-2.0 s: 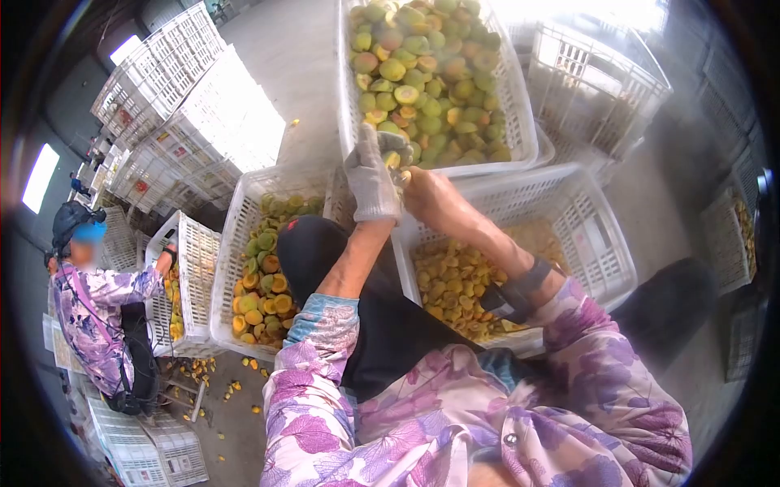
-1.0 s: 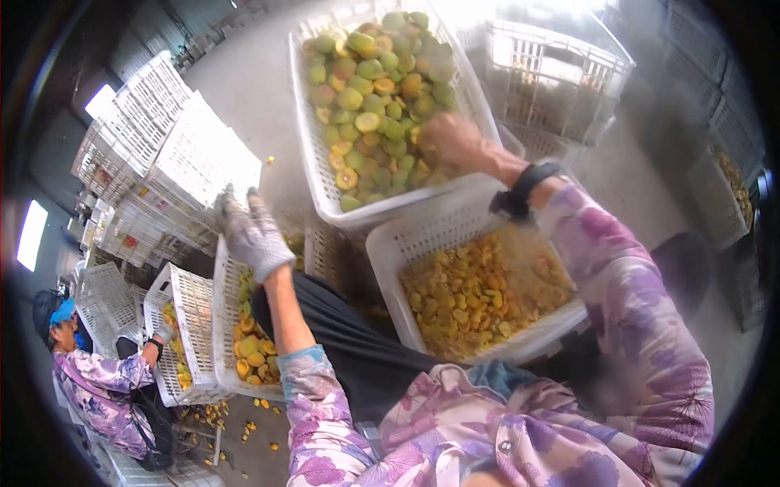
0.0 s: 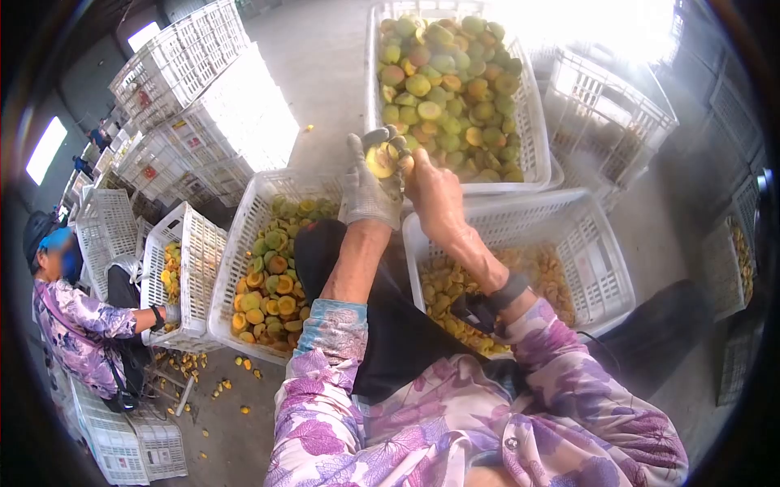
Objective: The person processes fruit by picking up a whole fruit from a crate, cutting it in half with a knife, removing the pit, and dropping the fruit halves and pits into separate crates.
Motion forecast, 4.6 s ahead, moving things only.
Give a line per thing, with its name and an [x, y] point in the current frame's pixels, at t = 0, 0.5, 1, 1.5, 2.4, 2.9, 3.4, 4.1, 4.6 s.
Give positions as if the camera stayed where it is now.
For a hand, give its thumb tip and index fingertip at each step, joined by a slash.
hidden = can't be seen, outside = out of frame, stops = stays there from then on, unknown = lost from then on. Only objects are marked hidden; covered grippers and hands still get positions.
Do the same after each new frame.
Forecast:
wooden-handled pitting knife: [405, 162] [408, 164] [408, 172] [398, 186] [445, 227] [451, 178] [455, 133] [419, 174] [419, 189]
green-yellow peach half: [381, 159] [387, 162] [391, 165] [386, 171] [443, 195] hidden hidden hidden hidden
green-yellow peach half: hidden hidden hidden hidden hidden hidden [440, 149] [402, 166] [407, 176]
left hand: [351, 138]/[388, 135] [356, 132]/[397, 145] [359, 133]/[396, 149] [349, 141]/[385, 154] [427, 155]/[447, 183] [332, 146]/[309, 138] [402, 149]/[434, 151] [372, 138]/[405, 143] [382, 141]/[413, 162]
right hand: [413, 180]/[418, 168] [425, 184]/[426, 170] [412, 192]/[411, 182] [397, 215]/[403, 215] [447, 251]/[449, 256] [496, 154]/[489, 145] [444, 154]/[442, 140] [425, 190]/[430, 184] [421, 218]/[420, 214]

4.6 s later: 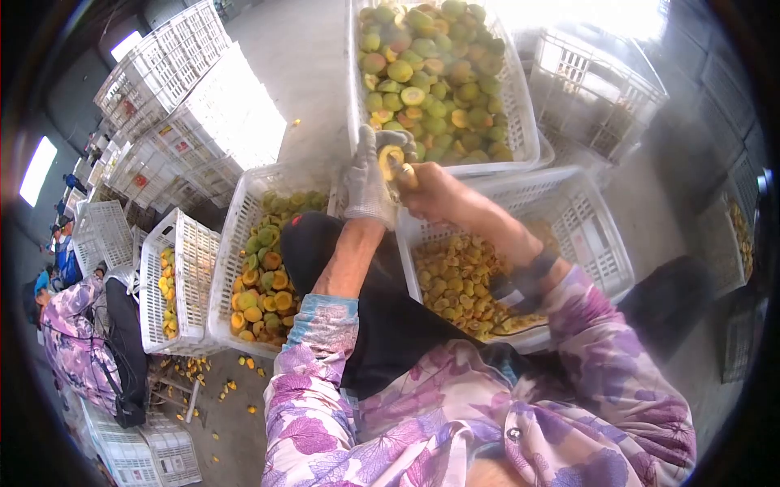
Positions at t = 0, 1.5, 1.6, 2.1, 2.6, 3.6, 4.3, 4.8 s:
wooden-handled pitting knife: [405, 174] [443, 225] [451, 216] hidden hidden [393, 157] [383, 172] hidden
green-yellow peach half: [390, 161] [437, 209] [433, 200] hidden hidden hidden hidden hidden
green-yellow peach half: hidden hidden hidden hidden [404, 125] [378, 147] [369, 163] hidden
left hand: [362, 128]/[395, 146] [414, 156]/[427, 185] [397, 148]/[417, 166] [313, 138]/[297, 132] [370, 140]/[398, 135] [369, 138]/[378, 128] [345, 141]/[372, 147] [290, 139]/[282, 143]
right hand: [408, 203]/[407, 199] [449, 242]/[433, 236] [465, 239]/[446, 225] [455, 129]/[456, 125] [419, 132]/[409, 116] [407, 173]/[407, 155] [392, 190]/[390, 186] [488, 228]/[478, 214]

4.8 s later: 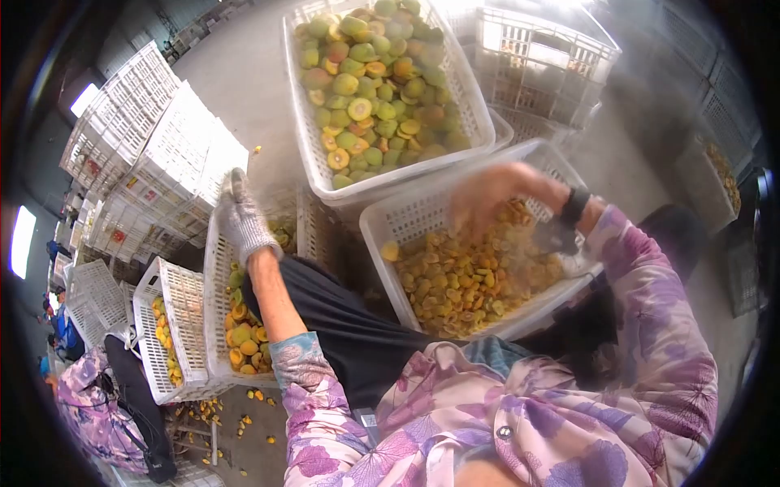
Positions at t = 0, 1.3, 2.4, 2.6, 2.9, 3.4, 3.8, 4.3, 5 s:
wooden-handled pitting knife: hidden [376, 121] [355, 177] [362, 191] [370, 193] [371, 128] [372, 93] [372, 98] [328, 164]
green-yellow peach half: hidden [368, 160] [340, 175] [347, 183] [361, 188] [331, 188] hidden hidden hidden
green-yellow peach half: hidden hidden hidden hidden hidden hidden hidden [342, 111] [303, 162]
left hand: [243, 173]/[237, 177] [330, 141]/[362, 127] [299, 155]/[332, 160] [308, 152]/[341, 169] [320, 150]/[351, 170] [301, 154]/[318, 167] [282, 163]/[275, 153] [289, 164]/[308, 156] [267, 157]/[303, 145]
right hand: [454, 221]/[442, 208] [373, 149]/[365, 137] [371, 199]/[365, 181] [375, 209]/[372, 198] [376, 215]/[379, 207] [462, 227]/[454, 225] [373, 99]/[381, 100] [353, 117]/[357, 125] [347, 178]/[347, 168]

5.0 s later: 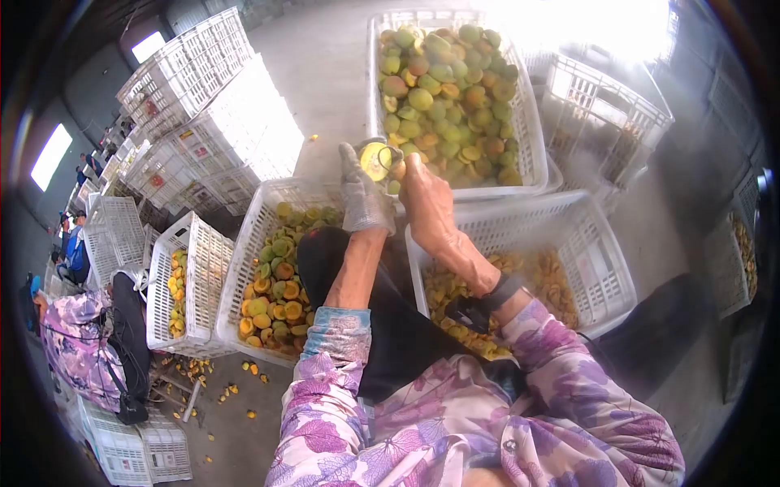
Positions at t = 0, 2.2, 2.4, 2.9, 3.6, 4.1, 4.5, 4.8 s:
wooden-handled pitting knife: [397, 168] [410, 196] [412, 210] [417, 202] [420, 210] [432, 221] [425, 204] [420, 193]
green-yellow peach half: [375, 161] [402, 180] [402, 195] [406, 192] [414, 196] [425, 202] hidden hidden
left hand: [343, 147]/[378, 145] [378, 151]/[404, 167] [370, 153]/[394, 176] [371, 162]/[396, 175] [392, 153]/[415, 182] [410, 149]/[424, 181] [296, 142]/[285, 146] [381, 152]/[385, 147]
right hand: [411, 185]/[414, 177] [414, 221]/[419, 230] [412, 232]/[415, 242] [421, 227]/[416, 221] [424, 232]/[423, 231] [435, 252]/[443, 256] [524, 261]/[514, 254] [465, 155]/[465, 152]

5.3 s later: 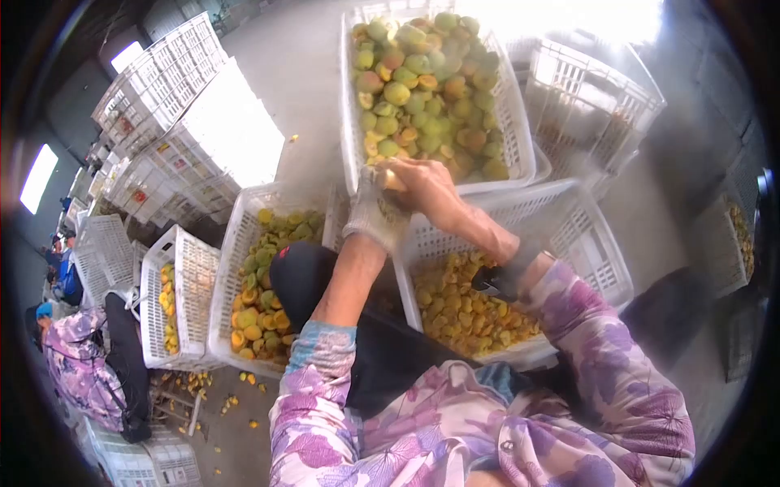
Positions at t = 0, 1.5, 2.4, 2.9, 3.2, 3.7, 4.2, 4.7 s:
wooden-handled pitting knife: [391, 180] [402, 225] hidden hidden [421, 164] [438, 180] [406, 190] [396, 196]
green-yellow peach half: [383, 174] [387, 210] hidden hidden hidden hidden hidden hidden
green-yellow peach half: hidden hidden hidden [414, 143] [394, 181] [376, 180] [386, 182] [382, 186]
left hand: [385, 183]/[397, 166] [357, 185]/[374, 193] [320, 168]/[340, 166] [417, 199]/[408, 178] [373, 163]/[401, 156] [363, 168]/[385, 161] [367, 163]/[381, 158] [353, 162]/[385, 171]
right hand: [398, 184]/[387, 169] [401, 246]/[403, 243] [425, 127]/[430, 116] [411, 152]/[413, 124] [407, 193]/[407, 168] [412, 203]/[411, 178] [416, 208]/[424, 195] [403, 223]/[412, 206]

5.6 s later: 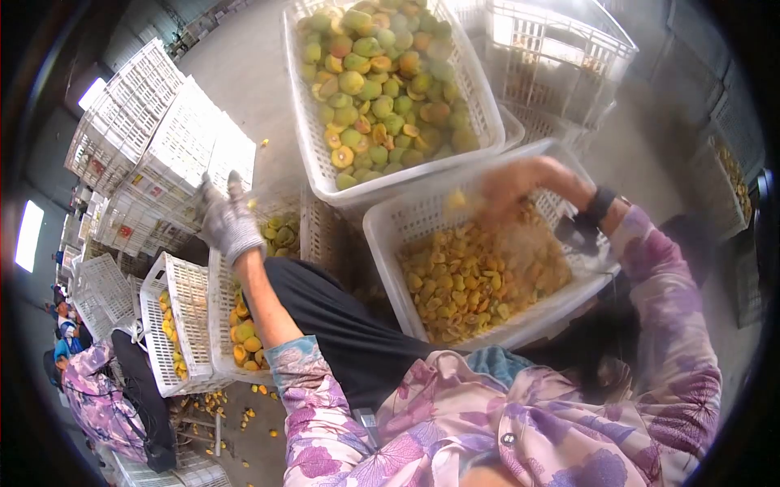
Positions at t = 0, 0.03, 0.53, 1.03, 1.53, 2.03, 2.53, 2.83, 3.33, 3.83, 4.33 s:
wooden-handled pitting knife: hidden hidden hidden [375, 115] [368, 93] [360, 69] [351, 162] [365, 187] [379, 171] [372, 169] [374, 175]
green-yellow peach half: hidden hidden hidden hidden hidden [346, 86] [320, 159] [334, 164] [343, 164] [351, 162] [351, 166]
peach pit with yellow flesh: [457, 198] [444, 156] [401, 129] [365, 108] [400, 106] [380, 116] [347, 135] [355, 167] hidden hidden hidden
left hand: [235, 171]/[217, 180] [228, 175]/[206, 185] [307, 159]/[310, 153] [293, 163]/[304, 158] [311, 158]/[324, 152] [303, 159]/[323, 154] [307, 156]/[316, 137] [306, 150]/[333, 142] [302, 144]/[346, 132] [310, 146]/[350, 135] [316, 151]/[350, 140]
right hand: [490, 214]/[484, 216] [474, 187]/[473, 188] [401, 126]/[400, 119] [378, 121]/[377, 114] [420, 134]/[418, 128] [346, 92]/[359, 87] [358, 194]/[354, 191] [357, 229]/[361, 227] [386, 195]/[394, 184] [384, 195]/[392, 182] [381, 198]/[383, 192]

